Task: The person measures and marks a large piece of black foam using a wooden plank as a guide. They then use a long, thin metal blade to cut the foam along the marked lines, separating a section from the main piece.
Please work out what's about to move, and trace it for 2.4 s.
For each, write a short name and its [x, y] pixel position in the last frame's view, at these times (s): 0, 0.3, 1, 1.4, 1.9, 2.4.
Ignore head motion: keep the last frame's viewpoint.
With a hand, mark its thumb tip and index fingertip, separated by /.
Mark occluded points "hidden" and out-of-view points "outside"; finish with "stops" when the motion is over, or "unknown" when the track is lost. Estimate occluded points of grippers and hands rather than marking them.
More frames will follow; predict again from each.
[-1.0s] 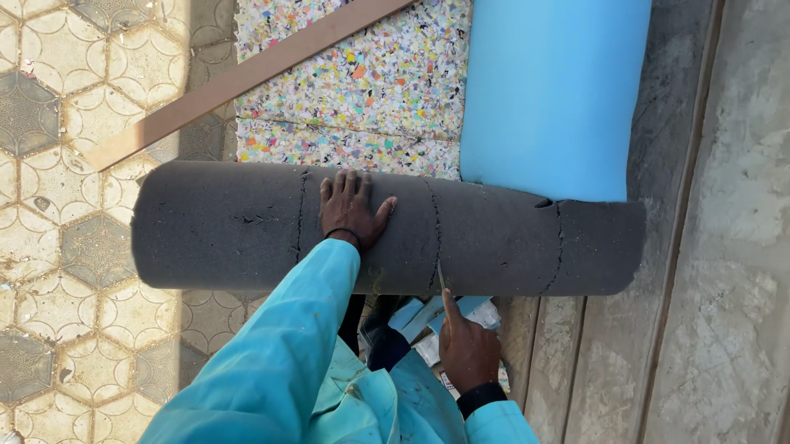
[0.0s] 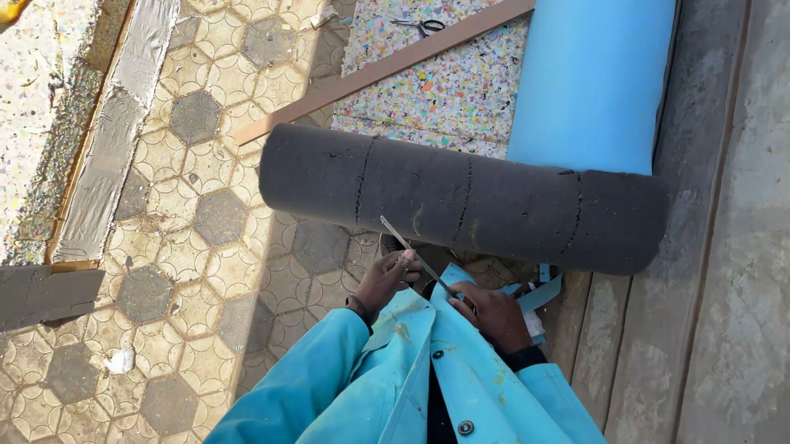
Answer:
long thin metal blade: [418, 258] [376, 280] [288, 346] [258, 390] [265, 408] [249, 411]
left hand: [409, 252]/[415, 252] [363, 261]/[373, 267] [274, 324]/[286, 326] [247, 373]/[261, 374] [240, 385]/[260, 388] [216, 390]/[235, 383]
right hand: [456, 300]/[455, 290] [421, 323]/[426, 320] [332, 406]/[336, 397] outside/[310, 437] outside outside/[318, 435]

